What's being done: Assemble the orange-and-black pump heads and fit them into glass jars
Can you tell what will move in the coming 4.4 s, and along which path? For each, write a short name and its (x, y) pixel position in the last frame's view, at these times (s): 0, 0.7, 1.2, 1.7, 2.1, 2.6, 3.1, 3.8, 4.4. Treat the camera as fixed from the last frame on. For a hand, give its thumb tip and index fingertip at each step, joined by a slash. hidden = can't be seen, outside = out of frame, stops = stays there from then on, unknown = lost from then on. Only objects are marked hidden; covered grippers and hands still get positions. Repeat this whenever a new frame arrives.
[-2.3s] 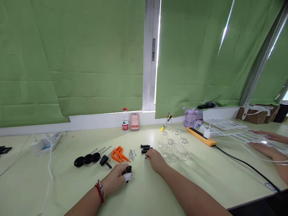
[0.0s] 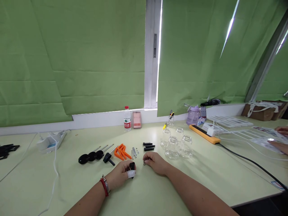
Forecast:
small dark screw: (144, 164) (144, 163) (144, 163) (140, 164) (137, 165) (137, 165) hidden hidden hidden
small metal spring: hidden hidden hidden hidden hidden hidden (145, 162) (138, 161) hidden
left hand: (137, 173)/(132, 173) (135, 174)/(133, 173) (135, 174)/(133, 172) (136, 176)/(135, 174) (138, 176)/(137, 174) (138, 176)/(136, 174) (138, 176)/(137, 174) (140, 176)/(137, 175) (141, 175)/(140, 170)
right hand: (146, 161)/(143, 162) (148, 158)/(146, 159) (145, 163)/(143, 166) (143, 161)/(140, 165) (139, 163)/(136, 168) (140, 163)/(136, 168) (148, 162)/(145, 165) (142, 160)/(139, 157) (139, 169)/(134, 168)

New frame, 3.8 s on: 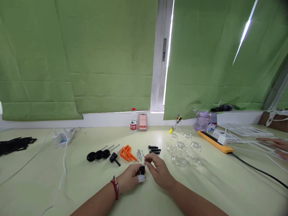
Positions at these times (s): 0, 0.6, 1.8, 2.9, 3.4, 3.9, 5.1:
black pump head: (142, 171) (141, 171) (126, 176) (127, 170) stops
black pump head: (154, 152) (154, 152) (152, 153) (148, 168) (149, 169) (147, 172) (139, 173)
left hand: (145, 179)/(143, 177) (147, 178)/(146, 173) (128, 165)/(127, 171) (122, 165)/(126, 169) (141, 179)/(152, 177) (139, 179)/(143, 182) (143, 177)/(144, 177)
right hand: (148, 163)/(145, 160) (145, 172)/(140, 170) (158, 157)/(153, 156) (155, 170)/(153, 166) (162, 159)/(155, 157) (155, 162)/(149, 166) (153, 164)/(148, 164)

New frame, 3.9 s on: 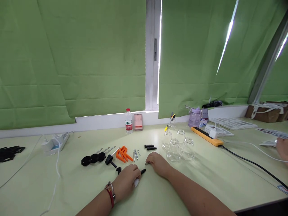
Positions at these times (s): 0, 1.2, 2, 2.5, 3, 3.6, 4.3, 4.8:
black pump head: (143, 172) (135, 173) (137, 172) stops
left hand: (135, 180)/(140, 182) (139, 178)/(140, 177) (141, 178)/(140, 179) stops
right hand: (151, 162)/(146, 165) (149, 164)/(144, 163) (152, 165)/(148, 164) (151, 165)/(147, 165) (150, 164)/(147, 164) (151, 163)/(149, 165) (150, 170)/(147, 169) (151, 170)/(149, 167)

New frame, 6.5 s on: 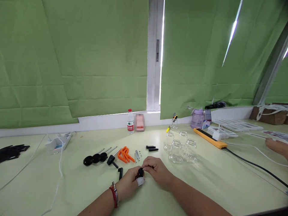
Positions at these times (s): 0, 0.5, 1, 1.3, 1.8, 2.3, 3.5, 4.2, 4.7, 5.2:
black pump head: (140, 173) (141, 173) (141, 173) (141, 173) (140, 174) (140, 171) hidden hidden hidden (123, 170)
black pump head: (153, 150) (153, 150) (153, 150) (153, 150) (153, 150) (153, 150) (150, 150) (150, 151) (147, 165) (145, 172)
left hand: (144, 180)/(142, 179) (145, 181)/(141, 180) (144, 180)/(141, 180) (144, 180)/(142, 179) (146, 180)/(148, 177) (143, 179)/(142, 159) (136, 177)/(140, 180) (125, 170)/(127, 173) (131, 170)/(136, 170) (136, 176)/(143, 177)
right hand: (145, 166)/(142, 170) (155, 164)/(152, 157) (147, 161)/(144, 160) (146, 162)/(144, 161) (144, 171)/(140, 171) (144, 173)/(141, 171) (153, 158)/(150, 150) (153, 158)/(150, 153) (151, 166)/(145, 165) (151, 160)/(146, 157)

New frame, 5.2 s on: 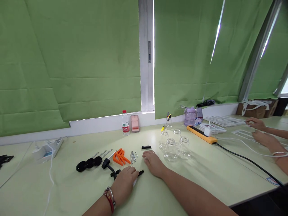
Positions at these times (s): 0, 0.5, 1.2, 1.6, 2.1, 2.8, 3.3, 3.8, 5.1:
black pump head: (140, 173) (142, 181) (142, 180) (138, 178) (135, 174) (133, 175) (136, 177) (138, 180) (138, 181)
left hand: (132, 178)/(139, 178) (136, 187)/(141, 184) (136, 182)/(139, 181) (136, 179)/(139, 178) (133, 176)/(135, 177) (133, 177)/(133, 179) (135, 177)/(137, 174) (140, 178)/(141, 173) (140, 179)/(142, 172)
right hand: (147, 160)/(142, 158) (153, 151)/(146, 148) (146, 158)/(142, 160) (143, 167)/(136, 169) (144, 166)/(138, 167) (148, 164)/(145, 164) (148, 164)/(144, 164) (148, 164)/(144, 165) (148, 159)/(144, 157)

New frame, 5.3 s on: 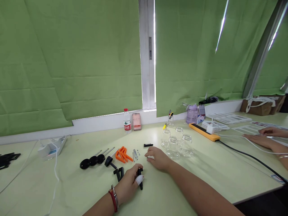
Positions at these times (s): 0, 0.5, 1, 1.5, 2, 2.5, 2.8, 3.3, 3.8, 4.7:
black pump head: (140, 178) (140, 178) (140, 178) (133, 168) (123, 162) (125, 164) (137, 171) (139, 173) stops
small dark screw: hidden (142, 169) hidden hidden hidden hidden hidden (137, 163) (137, 165) hidden
left hand: (142, 176)/(144, 170) (142, 176)/(145, 170) (142, 175)/(144, 172) (135, 165)/(134, 160) (123, 156)/(123, 152) (126, 158)/(126, 153) (138, 167)/(136, 160) (141, 168)/(139, 159) (141, 169)/(139, 158) (140, 170)/(139, 161)
right hand: (148, 160)/(145, 158) (144, 171)/(142, 172) (144, 173)/(145, 174) (144, 171)/(140, 172) (135, 174)/(132, 170) (133, 170)/(130, 173) (139, 163)/(138, 166) (137, 163)/(136, 165) (138, 165)/(138, 167) (152, 156)/(149, 152)

